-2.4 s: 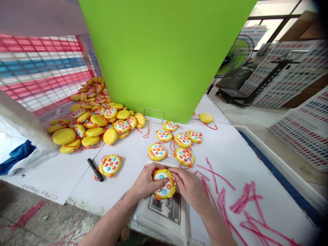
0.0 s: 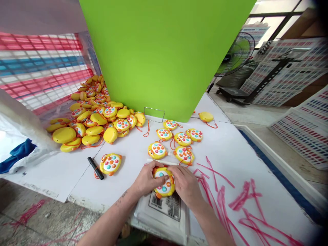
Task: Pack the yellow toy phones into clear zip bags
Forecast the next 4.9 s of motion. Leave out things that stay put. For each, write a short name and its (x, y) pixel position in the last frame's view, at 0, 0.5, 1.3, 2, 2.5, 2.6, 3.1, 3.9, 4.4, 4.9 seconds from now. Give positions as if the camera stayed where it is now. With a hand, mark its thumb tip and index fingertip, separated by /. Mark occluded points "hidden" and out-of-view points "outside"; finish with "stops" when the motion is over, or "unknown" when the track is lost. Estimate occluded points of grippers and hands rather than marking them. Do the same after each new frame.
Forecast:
yellow duck toy phone: (164, 182) (164, 182) (163, 181) (159, 178) (158, 183) (157, 184) (158, 184) (159, 185) (159, 184) (151, 194)
left hand: (167, 178)/(165, 169) (167, 178)/(165, 169) (169, 183)/(164, 167) (159, 165)/(155, 157) (155, 162)/(157, 162) (155, 162)/(157, 164) (157, 163)/(159, 166) (157, 163)/(160, 167) (157, 163)/(159, 166) (146, 154)/(147, 155)
right hand: (177, 172)/(168, 172) (177, 173)/(168, 171) (173, 172)/(166, 170) (172, 174)/(167, 171) (170, 177)/(162, 174) (170, 177)/(162, 174) (170, 175)/(162, 173) (169, 175)/(160, 175) (173, 173)/(164, 171) (154, 195)/(149, 171)

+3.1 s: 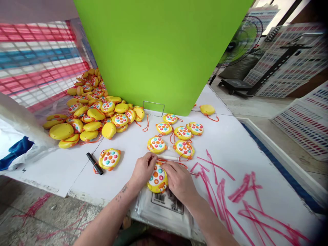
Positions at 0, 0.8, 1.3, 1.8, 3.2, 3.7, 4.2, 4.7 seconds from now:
yellow duck toy phone: (157, 178) (158, 179) (158, 178) (149, 189) (161, 162) (162, 162) (161, 166) (162, 166)
left hand: (156, 158)/(158, 161) (156, 158)/(159, 161) (156, 158)/(158, 160) (144, 149)/(146, 150) (157, 160)/(154, 148) (167, 178)/(158, 147) (164, 172)/(157, 148) (166, 185)/(156, 146)
right hand: (169, 170)/(160, 168) (168, 170)/(159, 169) (172, 167)/(163, 166) (153, 189)/(148, 166) (169, 162)/(166, 150) (167, 164)/(168, 148) (168, 163)/(165, 150) (162, 167)/(163, 153)

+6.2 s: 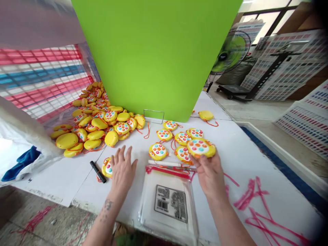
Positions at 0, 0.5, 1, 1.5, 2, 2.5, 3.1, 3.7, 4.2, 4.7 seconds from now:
yellow duck toy phone: (200, 148) (221, 150) stops
yellow duck toy phone: (108, 167) (113, 164) (161, 166) (169, 162) (167, 169) (167, 171) (192, 152) (206, 148) stops
black marker pen: (98, 172) (105, 165) (120, 146) (120, 146) (120, 146) (120, 146) (120, 146) (118, 149) (91, 155) (84, 163)
left hand: (136, 160)/(133, 149) (130, 160)/(130, 149) (160, 160)/(157, 152) (163, 166)/(158, 156) (168, 175)/(162, 157) (167, 175)/(162, 155) (163, 168)/(163, 158) (117, 156)/(122, 150) (92, 158)/(94, 153) (117, 148)/(117, 139)
right hand: (201, 154)/(209, 142) (176, 170)/(173, 161) (158, 183)/(164, 157) (176, 164)/(177, 153) (171, 167)/(170, 163) (173, 166)/(168, 158) (204, 155)/(195, 148) (182, 162)/(177, 158) (178, 165)/(174, 161) (177, 166)/(173, 161)

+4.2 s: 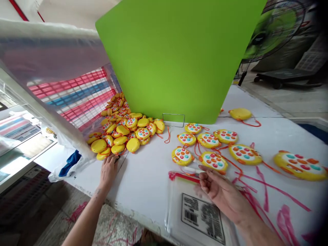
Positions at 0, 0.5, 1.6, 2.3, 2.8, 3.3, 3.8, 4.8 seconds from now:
black marker pen: (118, 157) (112, 165) stops
left hand: (118, 160)/(119, 156) (139, 151)/(138, 142) (185, 170)/(185, 160) (187, 179)/(181, 161) (184, 175)/(181, 162) (185, 177)/(184, 164) (194, 193)/(182, 159) (194, 194)/(182, 160)
right hand: (207, 171)/(201, 166) (205, 172)/(200, 167) (194, 176)/(189, 168) (196, 176)/(190, 167) (195, 176)/(189, 170) (194, 177)/(189, 166) (194, 178)/(191, 165) (193, 179)/(189, 168)

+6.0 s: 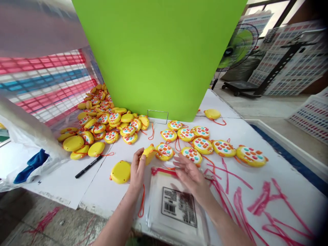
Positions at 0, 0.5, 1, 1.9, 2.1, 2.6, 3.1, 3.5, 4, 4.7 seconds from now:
yellow duck toy phone: (148, 154) (169, 170) (166, 171) (169, 176) (169, 176) (188, 152) (201, 133) stops
yellow duck toy phone: (121, 172) (121, 172) (121, 172) (121, 172) (121, 172) (121, 172) (152, 163) (172, 170) (168, 169) (171, 175)
left hand: (145, 155)/(144, 149) (167, 183)/(167, 156) (166, 177)/(162, 156) (170, 181)/(163, 154) (167, 175)/(164, 155) (141, 164)/(138, 153) (157, 166)/(149, 151) (178, 191)/(169, 158) (167, 173)/(164, 158) (179, 193)/(164, 158)
right hand: (179, 170)/(178, 155) (170, 181)/(170, 160) (173, 176)/(169, 162) (176, 172)/(170, 162) (172, 176)/(170, 160) (198, 160)/(194, 151) (170, 185)/(166, 163) (172, 178)/(170, 158) (176, 170)/(172, 158) (174, 173)/(172, 166)

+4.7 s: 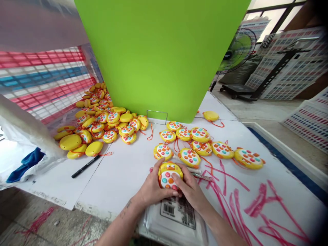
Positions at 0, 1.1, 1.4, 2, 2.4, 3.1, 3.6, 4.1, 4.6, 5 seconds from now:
yellow duck toy phone: (170, 176) (170, 176) (170, 176) (168, 172) (171, 173) (187, 162) (194, 160) (189, 163) (191, 173) (201, 182)
slim metal screwdriver: (201, 177) (201, 177) (201, 177) (201, 177) (201, 177) (201, 177) (201, 177) (175, 171) (186, 209) (180, 198)
left hand: (177, 195)/(163, 159) (170, 177)/(165, 160) (174, 187)/(165, 160) (172, 180)/(162, 158) (160, 173)/(164, 158) (170, 178)/(165, 159) (173, 183)/(175, 180) (176, 185)/(173, 180) (174, 184)/(172, 170) (173, 181)/(171, 170)
right hand: (173, 174)/(171, 167) (174, 174)/(170, 166) (173, 174)/(170, 167) (171, 179)/(176, 156) (167, 182)/(171, 162) (192, 161)/(185, 158) (200, 159)/(195, 156) (193, 161)/(190, 158) (194, 161)/(189, 160) (204, 165)/(195, 164)

